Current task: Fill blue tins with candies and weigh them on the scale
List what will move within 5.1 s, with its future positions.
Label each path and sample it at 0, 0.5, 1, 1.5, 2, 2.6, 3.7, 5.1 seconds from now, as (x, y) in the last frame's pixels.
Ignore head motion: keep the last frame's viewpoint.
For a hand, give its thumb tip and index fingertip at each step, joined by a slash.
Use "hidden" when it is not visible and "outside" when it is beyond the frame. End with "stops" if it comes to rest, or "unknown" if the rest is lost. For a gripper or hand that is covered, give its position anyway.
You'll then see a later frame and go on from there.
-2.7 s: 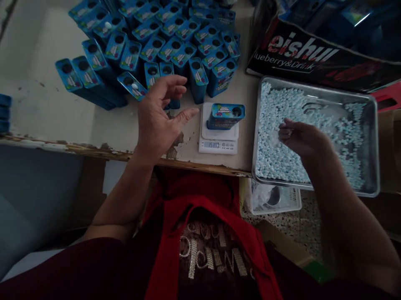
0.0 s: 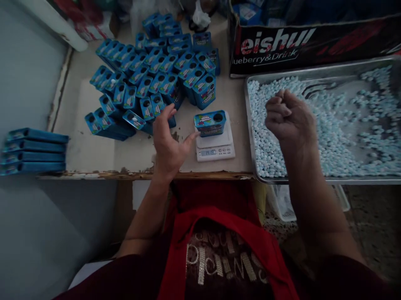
blue candy tin: (210, 123) (212, 123) (216, 120) (209, 124) (209, 124) (272, 123) (215, 124) (212, 126)
left hand: (198, 133)/(178, 109) (216, 126)/(208, 114) (220, 127)/(214, 115) (204, 131)/(190, 111) (205, 133)/(189, 110) (271, 131)/(273, 115) (223, 128)/(212, 114) (198, 137)/(179, 116)
right hand: (276, 82)/(267, 102) (224, 53)/(216, 83) (233, 69)/(222, 81) (253, 114)/(256, 101) (274, 111)/(277, 120) (357, 47)/(316, 74) (294, 107)/(303, 115) (241, 100)/(241, 101)

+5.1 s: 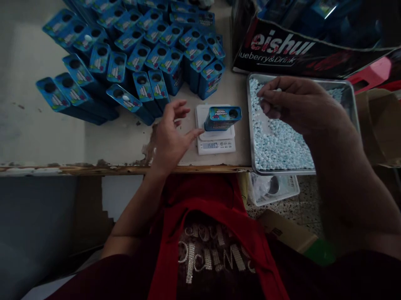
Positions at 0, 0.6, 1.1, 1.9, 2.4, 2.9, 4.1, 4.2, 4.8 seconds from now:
blue candy tin: (223, 118) (279, 106) (237, 111) (223, 117) (223, 117) (264, 111) (224, 117) stops
left hand: (205, 129)/(187, 103) (274, 118)/(281, 123) (235, 118)/(221, 100) (187, 114)/(172, 102) (208, 122)/(188, 95) (262, 119)/(273, 122) (192, 124)/(177, 104) (192, 123)/(180, 107) (226, 121)/(233, 89)
right hand: (260, 95)/(263, 96) (276, 106)/(270, 112) (274, 118)/(271, 115) (267, 126)/(267, 120) (256, 121)/(257, 115) (272, 106)/(264, 115) (224, 95)/(232, 113) (243, 80)/(239, 100) (282, 114)/(283, 113)

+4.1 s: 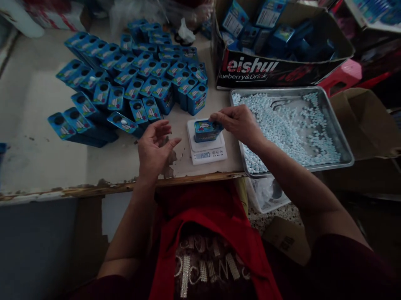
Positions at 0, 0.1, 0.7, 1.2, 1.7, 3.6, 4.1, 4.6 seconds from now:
blue candy tin: (207, 130) (207, 130) (207, 130) (208, 128) (227, 124) outside outside (2, 138)
blue candy tin: (197, 98) (197, 98) (197, 98) (197, 98) (197, 98) (204, 119) (209, 130) (209, 130)
left hand: (183, 138)/(168, 122) (183, 137)/(171, 124) (212, 132)/(211, 106) (207, 135)/(203, 120) (227, 127)/(225, 117) outside unknown
right hand: (205, 111)/(216, 124) (219, 98)/(220, 114) (264, 120)/(265, 119) (249, 125)/(251, 120) (247, 125)/(244, 125) (208, 123)/(215, 123) (233, 130)/(236, 124) (247, 147)/(246, 144)

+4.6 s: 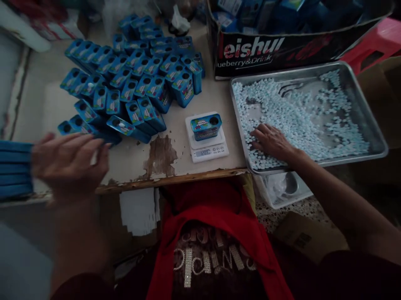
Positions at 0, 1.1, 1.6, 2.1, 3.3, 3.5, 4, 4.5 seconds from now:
blue candy tin: (206, 127) (266, 123) (272, 120) (210, 120) (205, 123) stops
right hand: (252, 141)/(251, 138) (324, 78)/(282, 91) (345, 83)/(296, 95) (259, 132)/(261, 127) (244, 132)/(252, 129) (233, 124)/(233, 121) (218, 112)/(212, 120) (230, 105)/(225, 106)

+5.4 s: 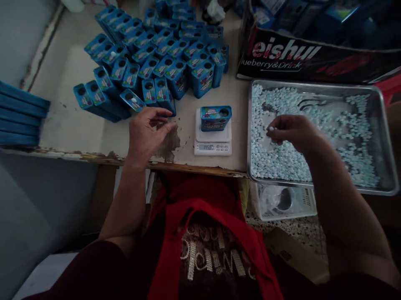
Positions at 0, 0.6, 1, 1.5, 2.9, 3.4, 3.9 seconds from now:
left hand: (176, 123)/(172, 116) (174, 122)/(171, 116) (175, 121)/(171, 115) (179, 125)/(175, 118) (177, 128)/(173, 119) (184, 127)/(182, 118) (222, 124)/(224, 111)
right hand: (260, 135)/(269, 131) (224, 113)/(225, 111) (228, 114)/(222, 110) (254, 121)/(259, 115) (262, 113)/(256, 113) (266, 131)/(265, 128) (239, 99)/(230, 98)

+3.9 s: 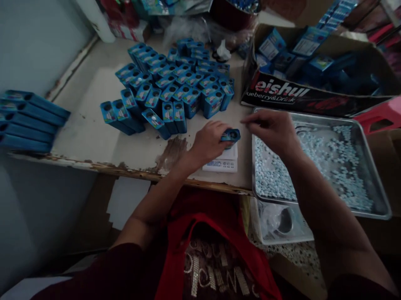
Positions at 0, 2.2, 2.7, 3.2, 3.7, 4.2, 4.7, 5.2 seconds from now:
blue candy tin: (228, 137) (93, 106) stops
blue candy tin: (213, 103) (213, 103) (213, 103) (213, 103) (213, 103) (213, 103) (213, 103) (226, 139)
left hand: (229, 143)/(231, 132) (163, 146)/(168, 136) (191, 148)/(195, 140) (207, 152)/(203, 134) (203, 151)/(202, 137) (197, 150)/(197, 135) (194, 151)/(194, 142) (239, 140)/(236, 136)
right hand: (245, 125)/(237, 123) (288, 141)/(287, 144) (277, 148)/(277, 147) (254, 136)/(257, 135) (226, 141)/(229, 139) (230, 143)/(228, 141) (257, 148)/(258, 139) (256, 175)/(256, 170)

